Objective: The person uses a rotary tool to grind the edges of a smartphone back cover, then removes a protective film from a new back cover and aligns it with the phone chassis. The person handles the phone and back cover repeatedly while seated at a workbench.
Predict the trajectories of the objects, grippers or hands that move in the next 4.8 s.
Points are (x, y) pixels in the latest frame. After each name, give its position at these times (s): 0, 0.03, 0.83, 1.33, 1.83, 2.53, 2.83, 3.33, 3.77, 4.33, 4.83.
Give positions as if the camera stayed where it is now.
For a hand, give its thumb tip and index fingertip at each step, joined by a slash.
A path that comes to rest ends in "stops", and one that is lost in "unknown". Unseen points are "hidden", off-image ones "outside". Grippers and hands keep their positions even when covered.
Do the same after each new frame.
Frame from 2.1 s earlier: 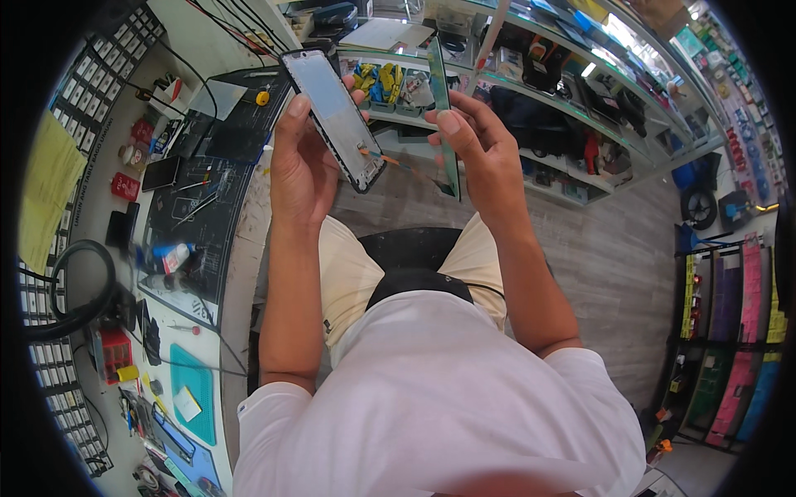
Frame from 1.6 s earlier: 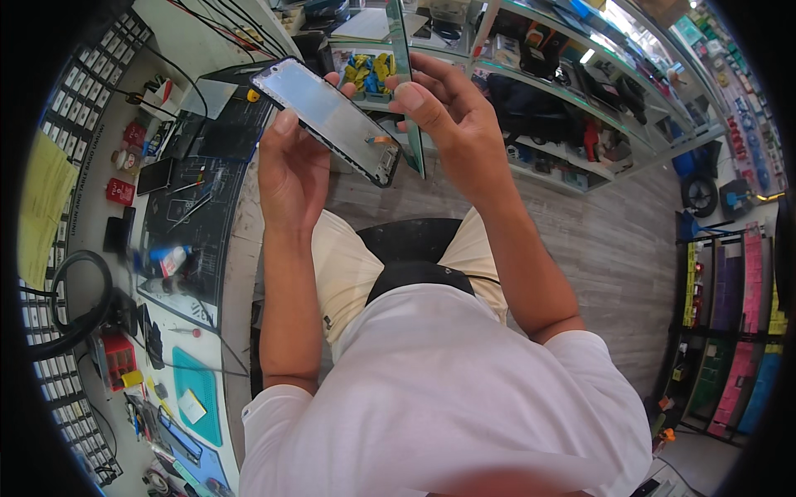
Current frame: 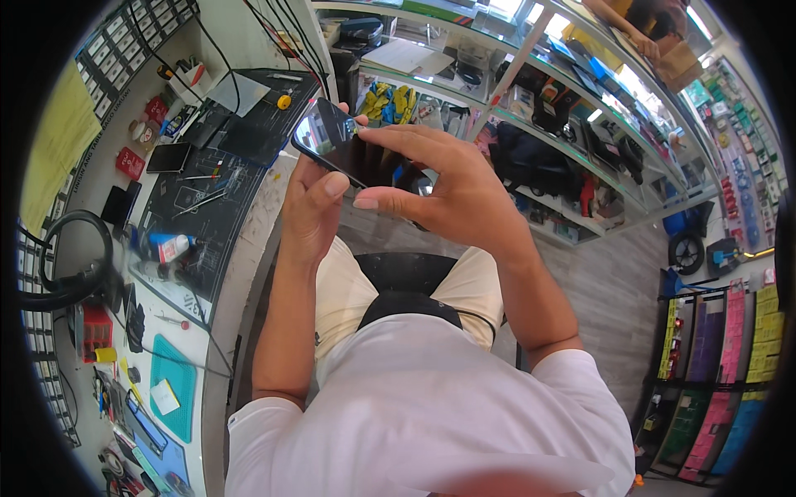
smartphone chassis with exposed circuitry: (345, 168) (343, 170) (312, 188) (277, 215) (275, 195) (417, 118) (399, 156) (339, 170) (323, 178) (270, 205) (223, 247)
black glass phone screen panel: (357, 154) (356, 156) (310, 176) (274, 204) (279, 189) hidden hidden hidden hidden hidden hidden
left hand: (343, 177)/(342, 112) (342, 174)/(342, 111) (294, 191)/(309, 127) (198, 202)/(252, 148) (204, 181)/(268, 125) (328, 115)/(367, 119) (327, 148)/(367, 120) (264, 161)/(338, 119) (263, 179)/(338, 143) (226, 231)/(281, 167) (188, 291)/(231, 202)
right hand: (370, 204)/(371, 131) (370, 203)/(370, 130) (334, 191)/(302, 155) (307, 216)/(266, 191) (348, 236)/(298, 199) (459, 159)/(446, 140) (444, 190)/(425, 177) (402, 209)/(385, 198) (334, 188)/(333, 161) (289, 211)/(287, 195) (248, 255)/(235, 231)

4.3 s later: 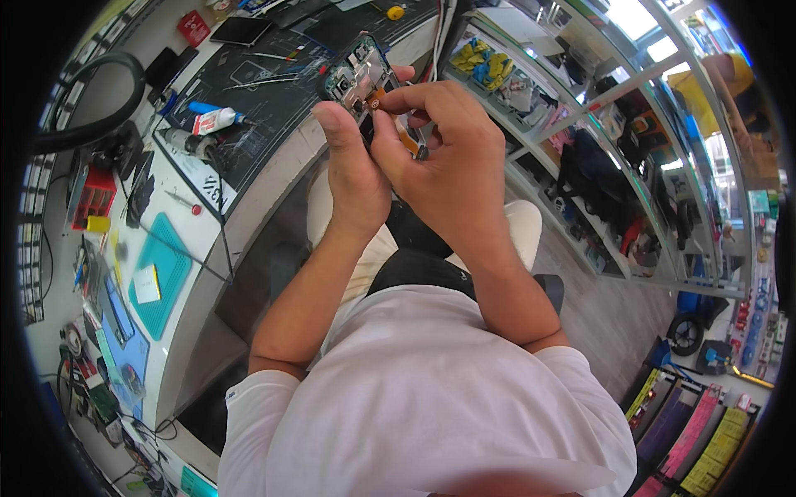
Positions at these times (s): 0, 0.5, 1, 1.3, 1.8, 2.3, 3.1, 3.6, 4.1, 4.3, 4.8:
smartphone chassis with exposed circuitry: (369, 103) (290, 131) (288, 130) (293, 123) (295, 134) (310, 121) (413, 139) (481, 151) (513, 161) (514, 164) (533, 161)
left hand: (305, 111)/(393, 70) (222, 171)/(315, 85) (236, 181)/(316, 86) (235, 177)/(320, 80) (258, 191)/(324, 91) (277, 182)/(343, 85) (333, 68)/(440, 84) (408, 29)/(533, 85) (469, 41)/(565, 110) (473, 42)/(562, 108) (504, 44)/(580, 118)
right hand: (387, 120)/(393, 101) (316, 153)/(313, 117) (320, 149)/(318, 121) (327, 148)/(323, 116) (328, 160)/(321, 132) (343, 158)/(337, 125) (446, 139)/(442, 107) (522, 140)/(512, 105) (545, 158)/(540, 120) (550, 163)/(542, 122) (560, 163)/(556, 121)

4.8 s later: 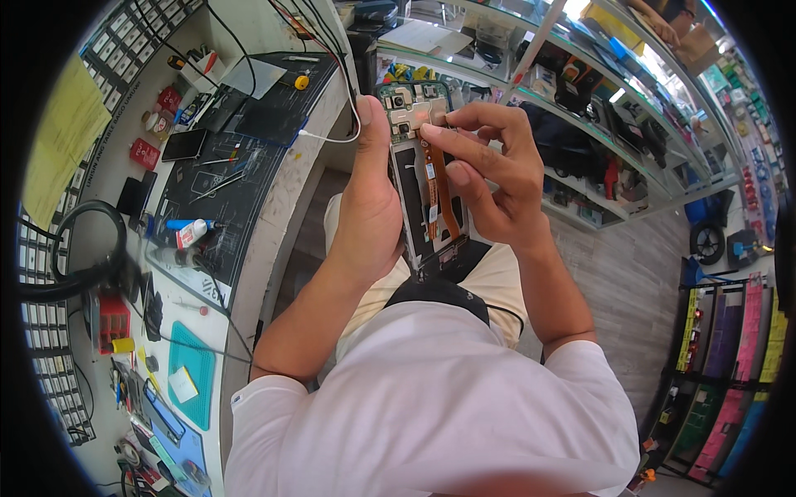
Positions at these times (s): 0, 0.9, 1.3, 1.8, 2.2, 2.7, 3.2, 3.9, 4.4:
smartphone chassis with exposed circuitry: (425, 176) (445, 147) (441, 149) (434, 144) (429, 158) (420, 157) (424, 172) (408, 177) (375, 190)
left hand: (351, 99)/(458, 115) (372, 94)/(466, 106) (365, 93)/(460, 99) (362, 86)/(461, 99) (345, 88)/(458, 92) (326, 95)/(456, 93) (335, 104)/(464, 109) (366, 118)/(444, 131) (300, 135)/(400, 111)
right hand: (456, 164)/(432, 132) (476, 163)/(455, 125) (477, 159)/(456, 121) (467, 153)/(444, 116) (469, 144)/(441, 112) (486, 127)/(457, 98) (465, 105)/(450, 81) (439, 111)/(428, 93) (431, 137)/(408, 113)

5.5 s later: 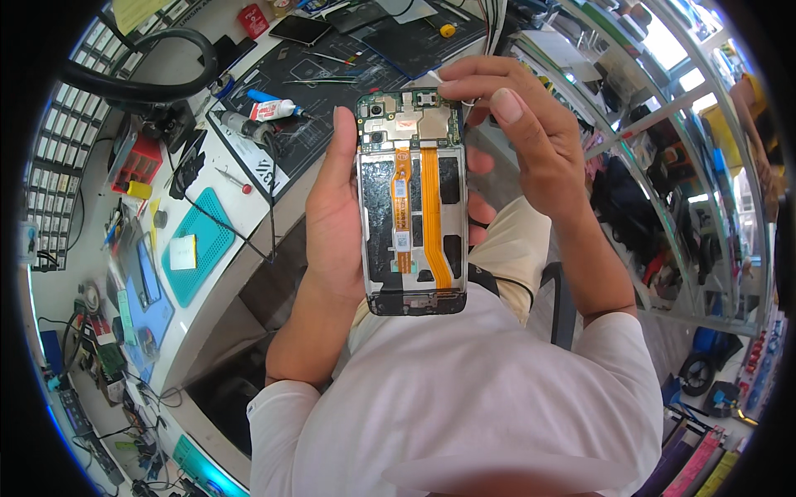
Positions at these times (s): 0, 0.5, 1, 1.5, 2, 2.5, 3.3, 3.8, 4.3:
smartphone chassis with exposed circuitry: (412, 201) (447, 191) (470, 132) (487, 131) (482, 117) (459, 110) (456, 111) (465, 103) (460, 101)
left hand: (327, 118)/(457, 119) (366, 95)/(484, 109) (380, 65)/(504, 74) (405, 61)/(522, 78) (411, 59)/(501, 66) (384, 64)/(484, 63) (385, 76)/(443, 41) (400, 84)/(449, 44) (399, 85)/(448, 43)
right hand: (506, 100)/(447, 106) (502, 162)/(464, 132) (498, 241)/(485, 207) (520, 225)/(524, 185) (501, 188)/(521, 153) (479, 174)/(501, 108) (483, 123)/(492, 95) (482, 120)/(492, 111) (473, 125)/(485, 104)

